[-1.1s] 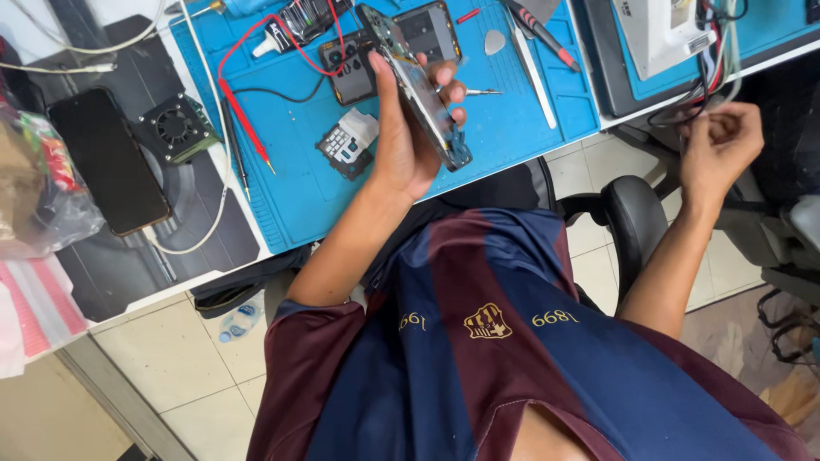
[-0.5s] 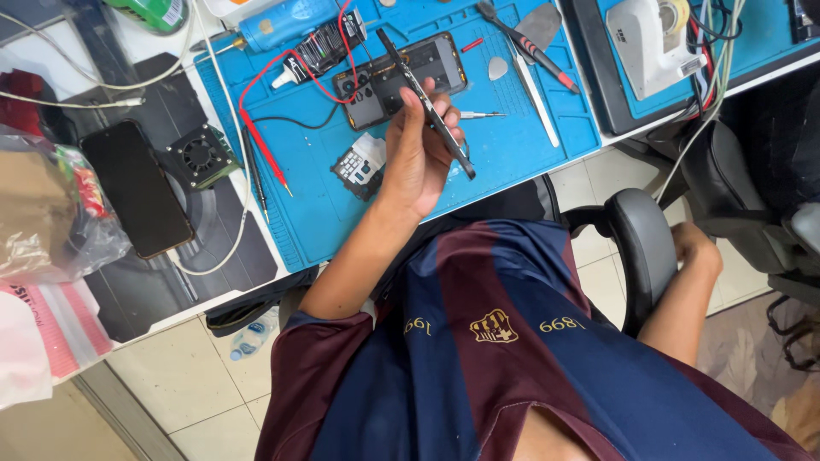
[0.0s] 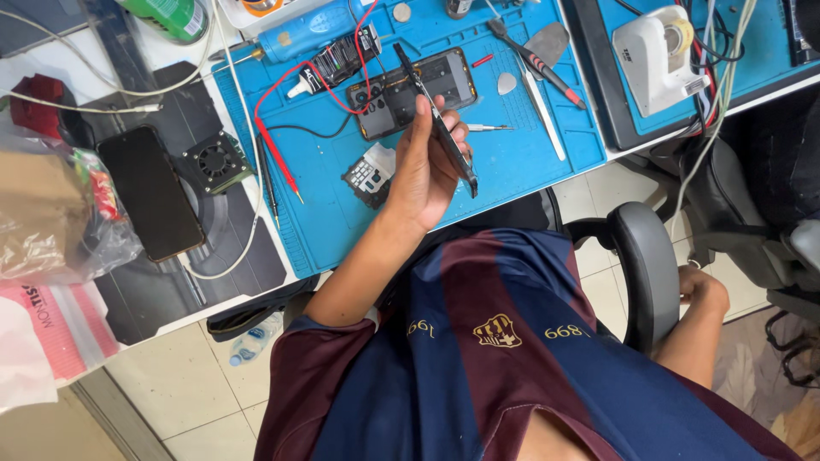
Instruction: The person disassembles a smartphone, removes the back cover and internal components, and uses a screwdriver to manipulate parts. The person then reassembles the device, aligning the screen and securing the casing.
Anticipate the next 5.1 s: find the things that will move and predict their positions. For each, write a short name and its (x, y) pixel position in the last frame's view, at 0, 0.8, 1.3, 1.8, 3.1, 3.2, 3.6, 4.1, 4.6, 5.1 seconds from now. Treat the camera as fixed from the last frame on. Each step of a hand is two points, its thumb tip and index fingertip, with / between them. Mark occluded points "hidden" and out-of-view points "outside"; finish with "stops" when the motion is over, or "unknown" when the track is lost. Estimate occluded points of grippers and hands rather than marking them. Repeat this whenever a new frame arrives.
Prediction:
black smartphone without back cover: (437, 119) (439, 115) (432, 107) (426, 113) (394, 110) (395, 110) (393, 111) (403, 118) (411, 110) (401, 116)
white charging cable: (685, 183) (729, 173) (645, 171) (634, 161) (619, 163) (620, 162) (642, 172) (641, 183) (635, 186) (634, 184)
left hand: (417, 103)/(442, 105) (428, 100)/(444, 107) (411, 84)/(432, 96) (402, 92)/(424, 101) (422, 109)/(389, 102) (425, 107)/(389, 94) (429, 106)/(385, 84) (460, 125)/(388, 96) (475, 119)/(400, 89) (457, 120)/(392, 97)
right hand: (652, 287)/(654, 279) (792, 155)/(801, 153) (497, 162)/(516, 170) (491, 161)/(510, 168) (461, 185)/(507, 124) (458, 209)/(530, 123) (496, 194)/(509, 158) (472, 190)/(482, 184) (471, 185)/(477, 182) (462, 181)/(474, 178)

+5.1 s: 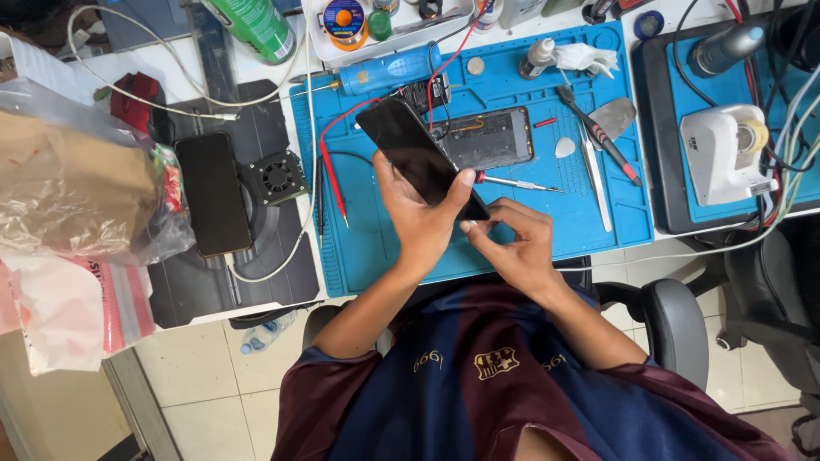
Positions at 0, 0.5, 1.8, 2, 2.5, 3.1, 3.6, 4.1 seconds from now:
black smartphone without back cover: (419, 159) (436, 160) (427, 145) (427, 143) (439, 144) (449, 128) stops
left hand: (469, 172)/(415, 141) (480, 188)/(433, 134) (485, 177)/(403, 124) (478, 174)/(406, 127) (478, 193)/(454, 151) (484, 197)/(445, 120) (484, 194)/(444, 124) (482, 194)/(449, 133)
right hand: (467, 226)/(478, 225) (471, 225)/(481, 217) (466, 228)/(479, 221) (472, 219)/(479, 213) (481, 217)/(485, 213) (485, 210)/(489, 206) (492, 205)/(515, 204) (492, 203)/(514, 210)

